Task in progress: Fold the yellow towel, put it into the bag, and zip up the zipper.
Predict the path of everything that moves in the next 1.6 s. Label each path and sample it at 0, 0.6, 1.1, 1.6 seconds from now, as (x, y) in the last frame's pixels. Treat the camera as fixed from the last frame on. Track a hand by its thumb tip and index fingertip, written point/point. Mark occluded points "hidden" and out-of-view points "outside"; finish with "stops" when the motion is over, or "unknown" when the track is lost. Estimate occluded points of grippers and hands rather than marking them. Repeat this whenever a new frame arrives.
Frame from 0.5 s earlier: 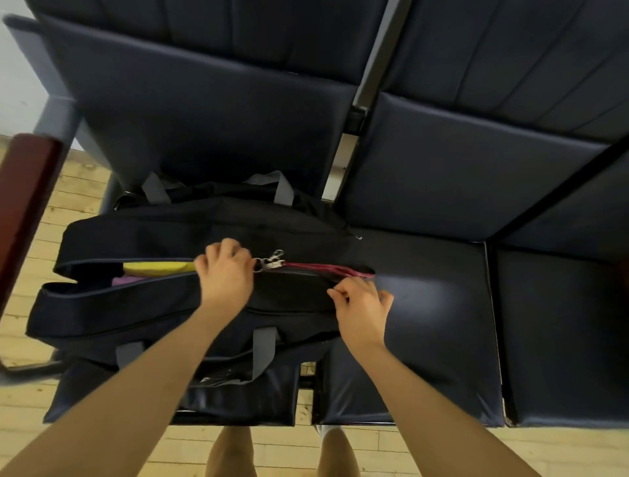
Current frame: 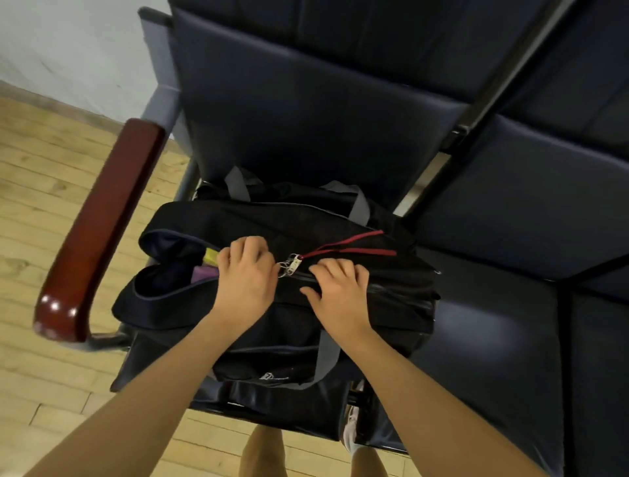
black duffel bag: (275, 285) (268, 284) stops
metal zipper pull with red cord: (292, 265) (191, 257) (168, 258) (155, 261)
left hand: (272, 265)/(263, 267) (170, 258)/(165, 261) (144, 264)/(142, 266) (129, 279)/(130, 269)
right hand: (305, 290)/(313, 273) (260, 294)/(266, 269) (216, 286)/(215, 279) (219, 282)/(223, 279)

